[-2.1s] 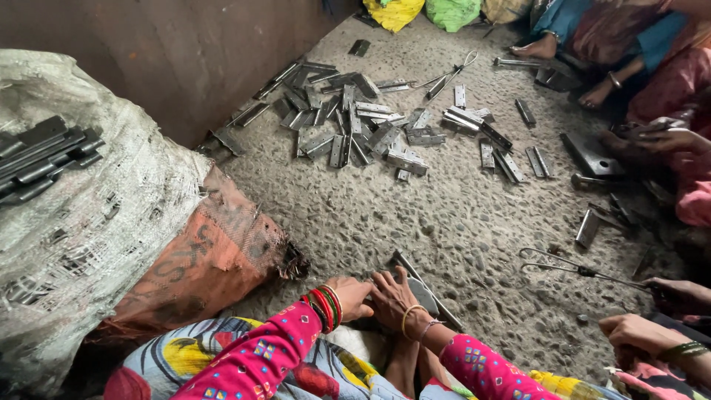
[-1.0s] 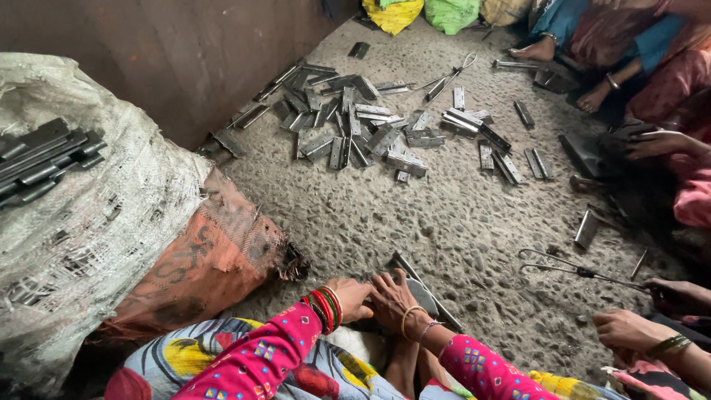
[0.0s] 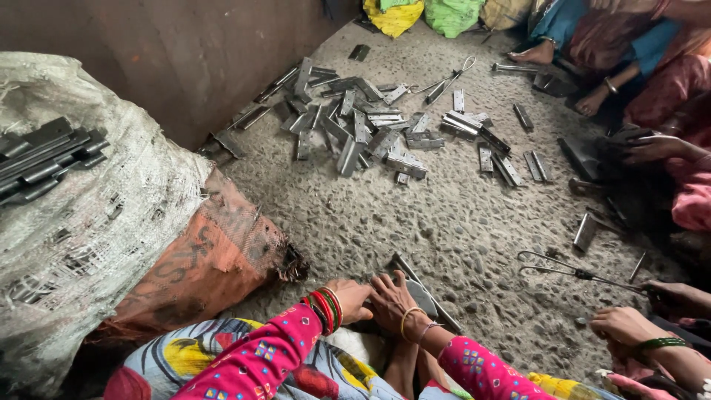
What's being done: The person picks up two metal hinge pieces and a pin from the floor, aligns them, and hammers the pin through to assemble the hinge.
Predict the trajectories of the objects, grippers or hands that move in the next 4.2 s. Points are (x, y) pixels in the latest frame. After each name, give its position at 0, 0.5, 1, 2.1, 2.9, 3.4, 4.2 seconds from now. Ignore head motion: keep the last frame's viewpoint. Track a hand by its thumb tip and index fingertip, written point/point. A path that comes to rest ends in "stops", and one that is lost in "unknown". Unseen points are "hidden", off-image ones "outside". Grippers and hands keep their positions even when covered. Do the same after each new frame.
long wire hook tool: (582, 274) (582, 274) (582, 274) (582, 274) (582, 274) (589, 268) (594, 265)
right hand: (372, 309)/(368, 291) (372, 307)/(370, 292) (371, 307)/(370, 293) (372, 308)/(371, 294) (415, 233)/(426, 224) (532, 240)/(531, 254) (543, 245)/(538, 250)

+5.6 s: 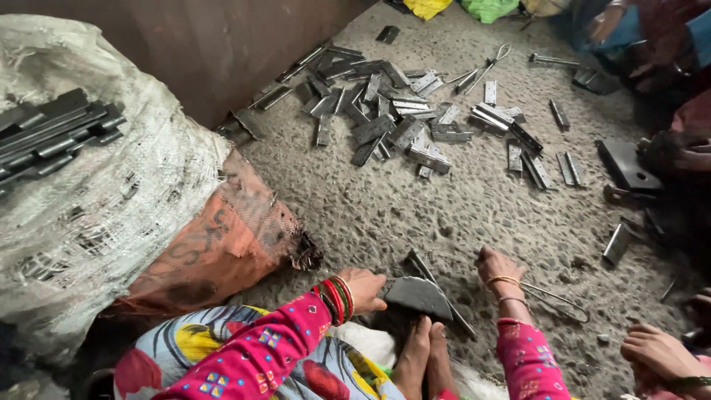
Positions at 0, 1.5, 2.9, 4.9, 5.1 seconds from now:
long wire hook tool: (524, 287) (307, 180) (322, 74) hidden (551, 185)
pile of metal hinges: (383, 113) (383, 113) (396, 103) (425, 126) (429, 131)
left hand: (384, 307)/(375, 287) (350, 205)/(349, 208) unknown
right hand: (476, 265)/(480, 261) (375, 242)/(373, 225) (374, 124)/(357, 105) (537, 182)/(515, 153) (614, 233)/(587, 203)

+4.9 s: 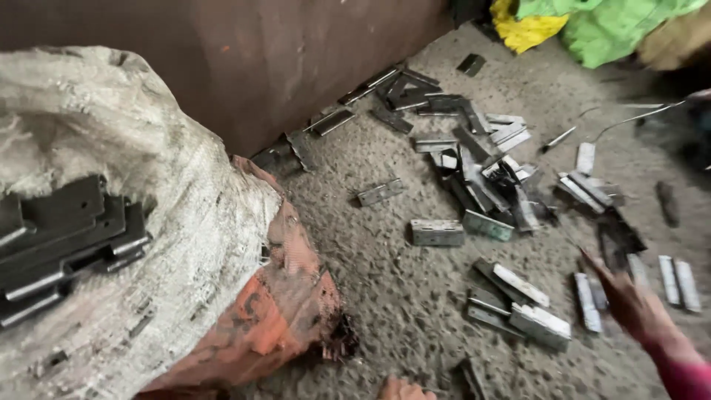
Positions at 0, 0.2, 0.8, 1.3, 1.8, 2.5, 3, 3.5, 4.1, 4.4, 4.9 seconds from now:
long wire hook tool: hidden (643, 296) (447, 148) (475, 190) (607, 312) (468, 186) (580, 344) (538, 225) (551, 221) (650, 323) (538, 205)
pile of metal hinges: (489, 183) (489, 185) (482, 183) (480, 191) (482, 201) (478, 200) (523, 243) (521, 239) (528, 249) (528, 253) (524, 243)
steel hinge: (540, 327) (540, 327) (540, 327) (540, 327) (540, 327) (540, 327) (534, 324) (579, 367) stops
left hand: outside/(402, 399) outside/(421, 389) (413, 397)/(404, 384) outside/(406, 381) outside/(418, 382) outside/(411, 376) outside/(410, 376) (420, 398)/(409, 369) outside/(398, 374) (408, 397)/(401, 366) (411, 393)/(401, 359)
right hand: (627, 292)/(605, 249) outside/(688, 330) (486, 204)/(468, 173) (540, 255)/(514, 225) outside/(660, 377) (513, 245)/(494, 207) outside/(644, 390) (598, 300)/(588, 276) (612, 292)/(586, 253) outside (574, 277)/(565, 241)

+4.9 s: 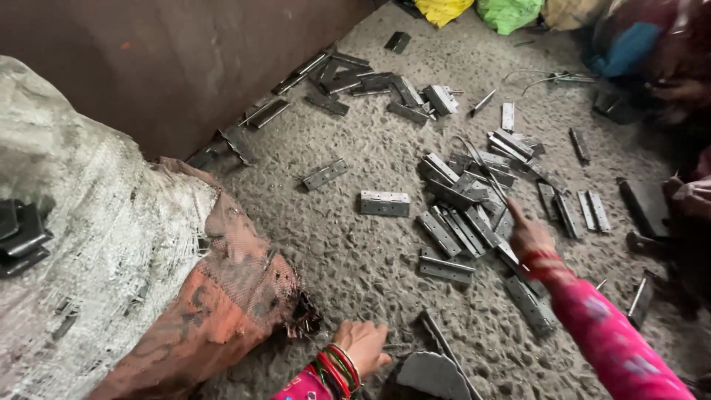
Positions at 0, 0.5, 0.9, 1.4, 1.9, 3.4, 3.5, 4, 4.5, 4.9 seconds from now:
long wire hook tool: (485, 170) (512, 257) (555, 259) (493, 163) (634, 294) (561, 279) (565, 278) (569, 232) (444, 198) hidden
pile of metal hinges: (472, 206) (490, 230) (489, 240) (475, 226) (496, 246) (519, 294) (524, 299) (516, 292) (516, 292) (518, 299)
right hand: (523, 232)/(512, 200) (628, 344)/(601, 307) (642, 356)/(629, 325) (513, 206)/(507, 184) outside/(670, 307) (664, 360)/(616, 309) (669, 354)/(621, 306) (632, 317)/(616, 269) (461, 257)/(459, 225) (586, 379)/(543, 325)

